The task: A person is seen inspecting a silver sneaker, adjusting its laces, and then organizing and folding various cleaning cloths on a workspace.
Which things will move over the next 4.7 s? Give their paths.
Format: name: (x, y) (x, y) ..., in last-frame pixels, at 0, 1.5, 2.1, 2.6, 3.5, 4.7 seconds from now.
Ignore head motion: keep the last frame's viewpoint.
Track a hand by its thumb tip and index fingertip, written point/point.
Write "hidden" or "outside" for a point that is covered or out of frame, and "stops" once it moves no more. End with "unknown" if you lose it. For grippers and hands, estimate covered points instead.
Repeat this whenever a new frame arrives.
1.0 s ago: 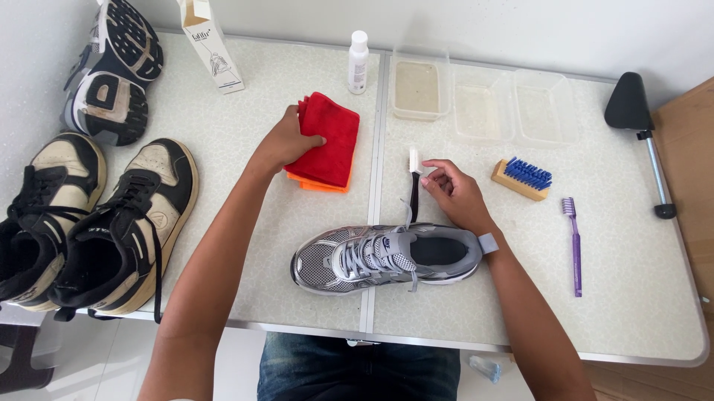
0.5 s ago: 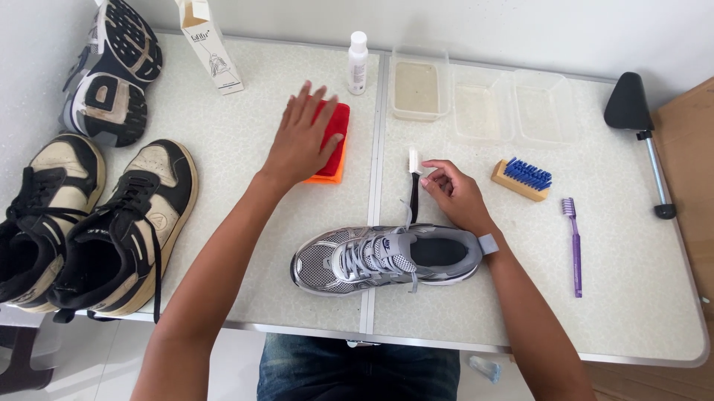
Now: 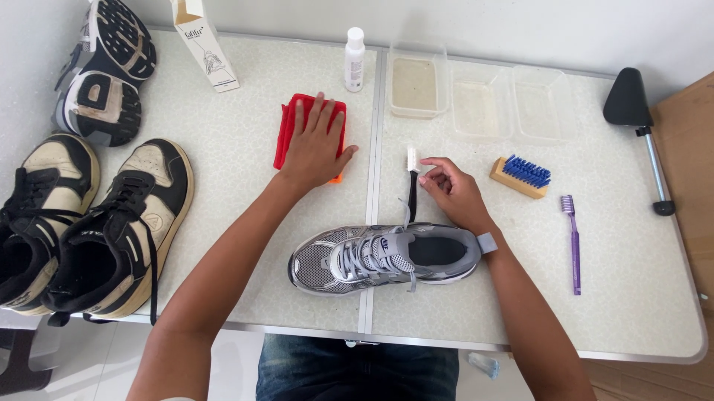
orange cleaning cloth: (332, 178) (304, 178) stops
white brush with black handle: (412, 182) (369, 149) (360, 150) stops
silver sneaker: (384, 258) (384, 258) (384, 258) (384, 258) (386, 257) (390, 216)
left hand: (354, 146)/(342, 115) (367, 159)/(360, 143) (356, 162)/(358, 146) (350, 155)/(351, 147) (389, 290)/(397, 218) (384, 191)/(397, 187)
right hand: (423, 181)/(421, 163) (421, 184)/(419, 163) (421, 184)/(418, 164) (421, 185)/(418, 164) (423, 182)/(416, 166) (467, 172)/(451, 160)

